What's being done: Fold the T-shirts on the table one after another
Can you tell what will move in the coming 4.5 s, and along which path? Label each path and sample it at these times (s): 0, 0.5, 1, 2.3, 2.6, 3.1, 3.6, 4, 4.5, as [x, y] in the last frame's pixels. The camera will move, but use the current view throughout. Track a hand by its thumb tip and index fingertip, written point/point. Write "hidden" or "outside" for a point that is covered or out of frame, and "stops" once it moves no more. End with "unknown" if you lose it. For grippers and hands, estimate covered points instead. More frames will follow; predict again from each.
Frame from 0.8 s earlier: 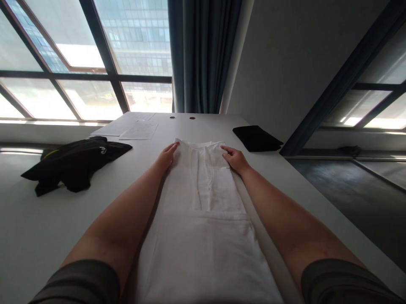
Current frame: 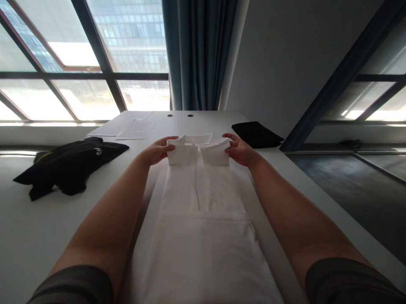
white T-shirt: [203, 218] [204, 226] [204, 226] [204, 227] [203, 226] [203, 228] [202, 225] [206, 206] [209, 258]
left hand: [175, 148]/[178, 140] [183, 153]/[189, 155] [187, 195]/[191, 182] [203, 187]/[203, 173] [200, 184]/[199, 172] [190, 195]/[195, 185] [194, 291]/[204, 281] [168, 236]/[174, 241] [144, 270]/[147, 259]
right hand: [225, 150]/[224, 139] [223, 159]/[222, 161] [217, 188]/[222, 187] [209, 184]/[208, 170] [210, 182]/[211, 168] [219, 186]/[215, 177] outside/[230, 280] [259, 240]/[257, 245] [279, 264]/[283, 264]

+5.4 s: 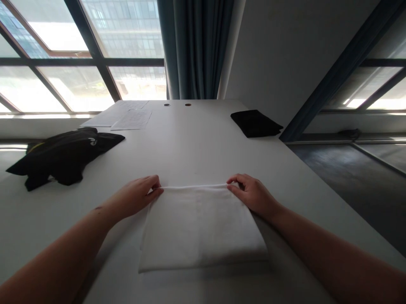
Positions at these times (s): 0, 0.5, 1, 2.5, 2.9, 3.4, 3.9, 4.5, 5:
white T-shirt: [201, 226] [205, 221] [200, 218] stops
left hand: [163, 189]/[157, 193] [197, 225]/[200, 205] [195, 213]/[195, 190] [191, 215]/[198, 197] [190, 216]/[196, 195] [188, 212]/[192, 194] [186, 211]/[193, 196] [185, 209]/[186, 204] [186, 206]/[192, 200]
right hand: [229, 186]/[228, 185] [227, 182]/[227, 182] [208, 213]/[203, 189] [214, 206]/[212, 183] [214, 206]/[211, 183] [214, 206]/[211, 183] [215, 206]/[211, 183] [211, 216]/[212, 184] [215, 206]/[212, 184]

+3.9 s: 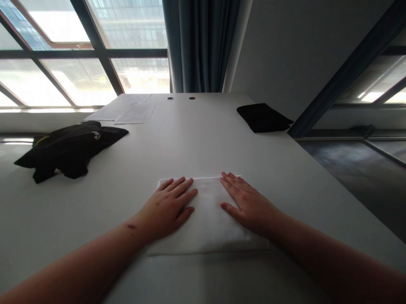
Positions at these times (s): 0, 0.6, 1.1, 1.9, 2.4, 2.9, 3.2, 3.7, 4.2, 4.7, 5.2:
left hand: [192, 208]/[198, 192] [191, 205]/[191, 201] [191, 202]/[197, 197] [193, 198]/[192, 193] [192, 197]/[195, 198] [191, 199]/[196, 198] [194, 193]/[192, 198] [191, 193]/[193, 195] [191, 191]/[193, 194] [190, 192]/[191, 195] [192, 187]/[192, 191]
right hand: [220, 203]/[216, 179] [217, 213]/[218, 180] [221, 203]/[217, 180] [221, 202]/[216, 180] [222, 202]/[216, 181] [221, 233]/[205, 223] stops

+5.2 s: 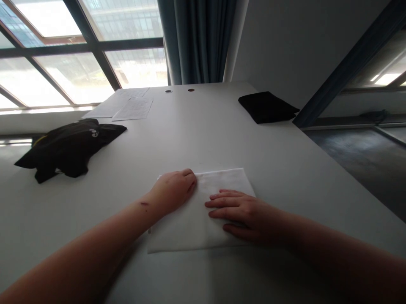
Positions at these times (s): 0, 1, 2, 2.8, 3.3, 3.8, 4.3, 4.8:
white T-shirt: [202, 209] [202, 210] [202, 210] [202, 209] [208, 209] [210, 207] [207, 221] [201, 222]
left hand: [193, 182]/[192, 187] [195, 186]/[193, 184] [188, 185]/[193, 185] [183, 175]/[184, 176] [200, 189]/[199, 179] [204, 195]/[206, 177] [202, 197]/[197, 186] [200, 187]/[189, 188]
right hand: [224, 229]/[207, 218] [224, 229]/[207, 218] [225, 230]/[207, 218] [225, 229]/[207, 218] [222, 202]/[215, 179] [239, 187]/[229, 166] [234, 184]/[223, 175] [236, 190]/[226, 163]

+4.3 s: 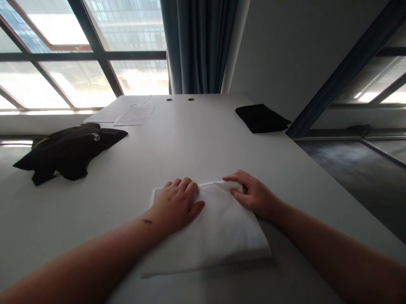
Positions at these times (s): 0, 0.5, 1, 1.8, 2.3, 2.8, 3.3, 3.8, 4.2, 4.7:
white T-shirt: [206, 225] [200, 226] [197, 225] [241, 118] [259, 95] [260, 106] [262, 116] stops
left hand: [201, 202]/[196, 191] [199, 192]/[189, 193] [194, 184]/[188, 189] [181, 176]/[179, 179] [180, 173]/[179, 176] [181, 171]/[179, 175] [161, 159]/[161, 162] [90, 150]/[71, 137] [88, 147]/[64, 143] [69, 150]/[67, 147]
right hand: [231, 190]/[221, 181] [233, 195]/[224, 170] [228, 205]/[220, 198] [253, 89]/[239, 89] [267, 100]/[276, 91] unknown

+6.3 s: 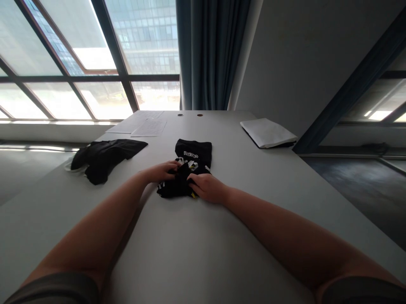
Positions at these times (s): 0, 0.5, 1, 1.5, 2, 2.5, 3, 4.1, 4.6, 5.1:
black T-shirt with white and yellow print: [187, 169] [179, 175] [183, 186] [194, 204] [201, 209] [215, 200] [227, 176] [195, 160] [199, 158] [201, 161]
left hand: [179, 176]/[178, 176] [166, 156]/[168, 158] [150, 152]/[149, 150] [156, 155]/[157, 152] [177, 163]/[175, 171] [185, 174]/[187, 174] [190, 184]/[190, 180] unknown
right hand: [189, 185]/[188, 185] [182, 215]/[182, 217] [186, 224]/[190, 227] [180, 231]/[176, 225] [201, 181]/[197, 170] [213, 165]/[214, 164] [241, 153]/[241, 151] [202, 184]/[199, 172] [230, 160]/[224, 154] [232, 153]/[227, 150]

